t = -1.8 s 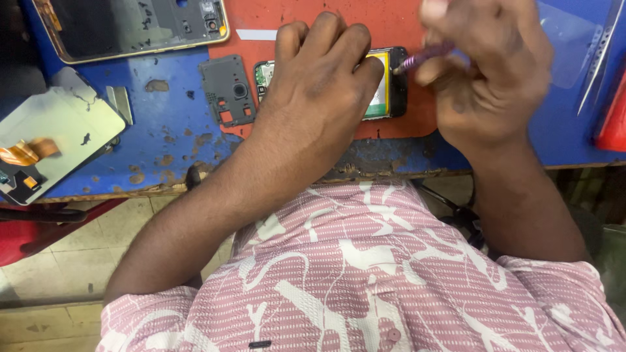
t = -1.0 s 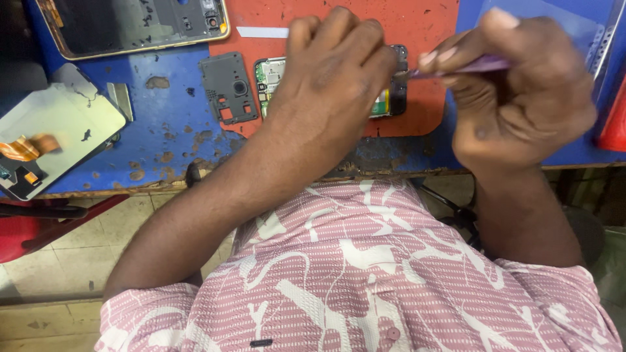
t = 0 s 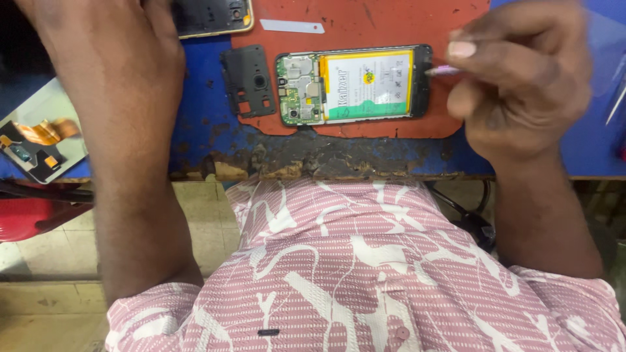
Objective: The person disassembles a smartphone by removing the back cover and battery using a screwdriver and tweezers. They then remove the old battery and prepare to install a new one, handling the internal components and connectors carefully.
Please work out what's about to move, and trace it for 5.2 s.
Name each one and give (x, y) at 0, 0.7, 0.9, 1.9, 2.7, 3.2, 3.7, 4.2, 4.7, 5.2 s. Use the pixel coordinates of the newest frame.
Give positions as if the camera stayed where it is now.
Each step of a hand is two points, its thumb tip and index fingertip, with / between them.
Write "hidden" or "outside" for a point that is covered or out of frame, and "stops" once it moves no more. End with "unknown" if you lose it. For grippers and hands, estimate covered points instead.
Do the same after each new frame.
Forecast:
purple precision screwdriver: (469, 66) (484, 62) (485, 60) (509, 57) (500, 37) (494, 39) (480, 29) (479, 23) (477, 25) (477, 29)
left hand: (141, 17)/(134, 2) (373, 85)/(380, 73) (380, 78)/(389, 70) (398, 73)/(410, 60) (162, 13)/outside (243, 48)/(258, 19) (381, 90)/(384, 82) stops
right hand: (449, 69)/(464, 45) (479, 39)/(475, 40) (473, 49)/(473, 41) (499, 52)/(546, 5) (491, 21)/outside (482, 22)/(488, 12) (463, 27)/(466, 19) (470, 27)/(481, 9) (478, 18)/(484, 3) (486, 14)/outside

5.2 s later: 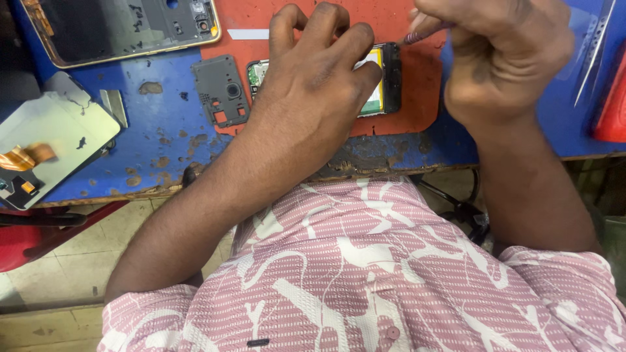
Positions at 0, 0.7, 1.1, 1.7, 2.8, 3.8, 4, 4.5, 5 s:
purple precision screwdriver: (440, 23) (449, 26) (472, 23) (448, 27) (437, 28) (438, 31) (454, 30) (513, 53) (492, 48)
left hand: (355, 85)/(359, 81) (348, 79)/(362, 66) (324, 43)/(330, 39) (131, 31)/(123, 17) (338, 93)/(343, 88) (339, 97)/(352, 80) (350, 82)/(358, 66) (115, 25)/(115, 2) (310, 100)/(312, 47)
right hand: (448, 8)/outside (444, 18)/outside (452, 17)/(463, 2) (416, 29)/(436, 2) (428, 7)/(438, 1) (440, 15)/outside (446, 28)/outside (498, 62)/(556, 26) (470, 49)/(524, 27)

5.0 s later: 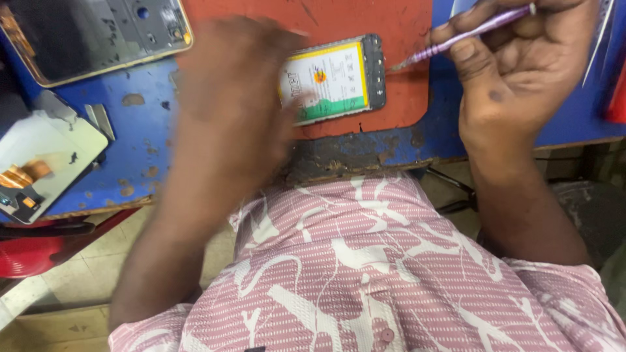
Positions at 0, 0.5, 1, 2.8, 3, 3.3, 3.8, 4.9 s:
purple precision screwdriver: (465, 37) (475, 53) (444, 116) (486, 29) stops
opened smartphone body: (308, 83) (304, 89) (306, 91) (305, 88) (305, 89) (308, 86) (312, 87) (318, 94)
metal tweezers: (596, 37) (596, 37) (596, 37) hidden (600, 61) (522, 60) (508, 77) (475, 54)
left hand: (291, 104)/(284, 51) (361, 126)/(370, 36) (368, 120)/(377, 33) (360, 121)/(370, 38) (360, 121)/(370, 39) (361, 126)/(362, 50) (373, 127)/(370, 55) (382, 141)/(373, 55)
right hand: (454, 36)/(511, 6) (470, 58)/(478, 20) (410, 123)/(388, 77) unknown

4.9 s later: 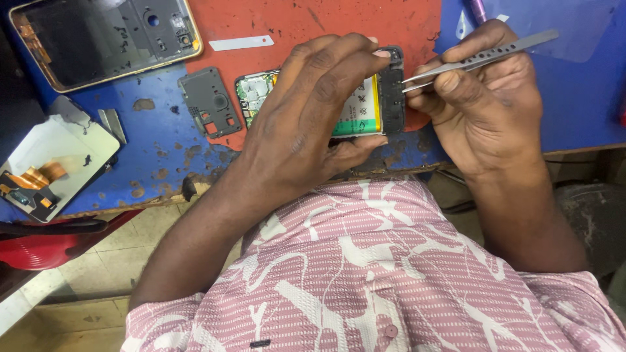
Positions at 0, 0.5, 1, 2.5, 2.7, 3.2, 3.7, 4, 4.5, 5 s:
opened smartphone body: (321, 98) (318, 98) (312, 99) (315, 99) (312, 97) (313, 96) (309, 98) (338, 91) (255, 93) (320, 104)
white Kaizer battery with yellow edges: (349, 103) (349, 103) (349, 103) (349, 103) (349, 103) (349, 103) (349, 103) (352, 91) (283, 109) (327, 142)
metal tweezers: (481, 59) (493, 62) (501, 45) (445, 55) (451, 38) (461, 31) (483, 29) (489, 36) (414, 83) (373, 120)
narrow black plastic speaker cover: (392, 90) (392, 90) (392, 90) (388, 100) (389, 97) (395, 91) (419, 72) hidden hidden hidden
left hand: (386, 146)/(374, 63) (373, 141)/(379, 46) (369, 135)/(367, 50) (361, 119)/(386, 47) (365, 109)/(387, 54) (358, 110)/(387, 55) (349, 113)/(377, 76) (340, 155)/(286, 60) (159, 112)/(270, 41) (247, 98)/(331, 66)
right hand: (450, 72)/(457, 60) (449, 74)/(463, 53) (429, 61)/(451, 46) (403, 65)/(409, 53) (405, 60)/(413, 50) (399, 47)/(408, 38) (420, 43)/(422, 30) (421, 72)/(405, 29) (379, 101)/(387, 63) (347, 91)/(343, 85)

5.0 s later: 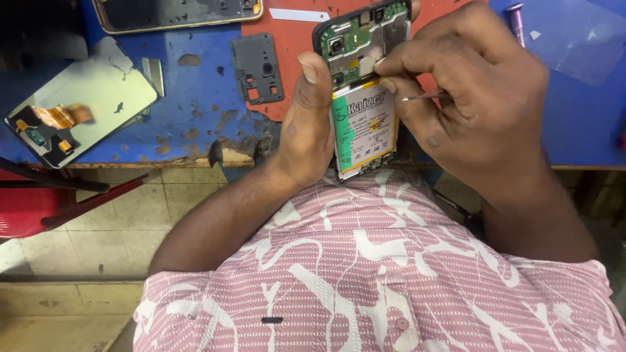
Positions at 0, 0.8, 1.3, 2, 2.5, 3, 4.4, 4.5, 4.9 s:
opened smartphone body: (364, 88) (335, 76) (302, 62) (150, 75) (156, 117) (186, 95) (289, 68) (291, 67) (293, 75)
white Kaizer battery with yellow edges: (365, 125) (344, 104) (317, 81) (196, 95) (199, 133) (224, 108) (317, 91) (317, 91) (319, 105)
metal tweezers: (440, 95) (456, 58) (464, 39) (411, 106) stops
narrow black plastic speaker cover: hidden (458, 67) (458, 67) (472, 63) hidden hidden (470, 61) stops
thin silver cutter blade: (299, 16) (299, 16) (299, 16) (299, 16) (300, 18) (304, 17) hidden hidden (345, 72)
left hand: (303, 66)/(375, 57) (256, 46)/(369, 53) (204, 44)/(325, 49) (12, 114)/outside (44, 165)/(124, 66) (82, 122)/(179, 71) (204, 104)/(286, 32) (206, 104)/(286, 32) (201, 94)/(297, 27)
right hand: (397, 77)/(401, 68) (464, 67)/(478, 42) (459, 68)/(477, 49) (506, 60)/(501, 52) (322, 25)/(325, 13) (346, 29)/(332, 11) (354, 73)/(350, 65) (355, 73)/(352, 63) (366, 81)/(365, 63)

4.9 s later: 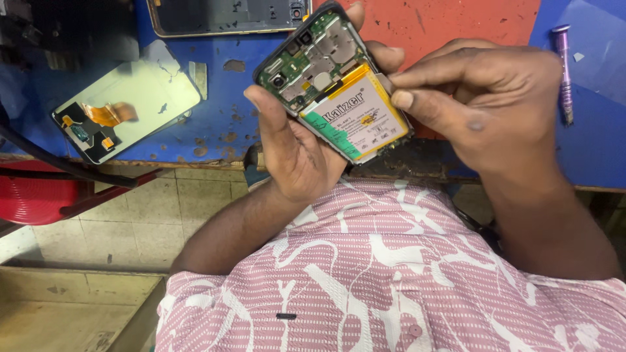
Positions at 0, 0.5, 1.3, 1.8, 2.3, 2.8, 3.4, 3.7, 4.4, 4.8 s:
opened smartphone body: (333, 84) (324, 83) (323, 77) (304, 153) (303, 213) (275, 160) (246, 89) (264, 90) (371, 99) (379, 98)
white Kaizer battery with yellow edges: (354, 114) (344, 120) (336, 117) (329, 182) (347, 227) (319, 203) (324, 11) (334, 26) (334, 26) hidden
thin silver cutter blade: (387, 85) (386, 99) hidden hidden hidden hidden hidden hidden (437, 36) (437, 36)
left hand: (244, 97)/(339, 37) (241, 95)/(347, 40) (249, 83)/(351, 57) (254, 219)/(353, 93) (234, 278)/(364, 157) (218, 239)/(307, 83) (149, 80)/(255, 55) (175, 66)/(274, 59) (316, 69)/(395, 79) (327, 68)/(399, 71)
right hand: (401, 93)/(403, 76) (400, 108)/(403, 89) (379, 113)/(385, 79) (385, 167)/(394, 157) (388, 229)/(392, 206) (373, 228)/(384, 208) (404, 23)/(375, 6) (404, 44)/(390, 32) (443, 87)/(441, 81) (431, 91)/(427, 84)

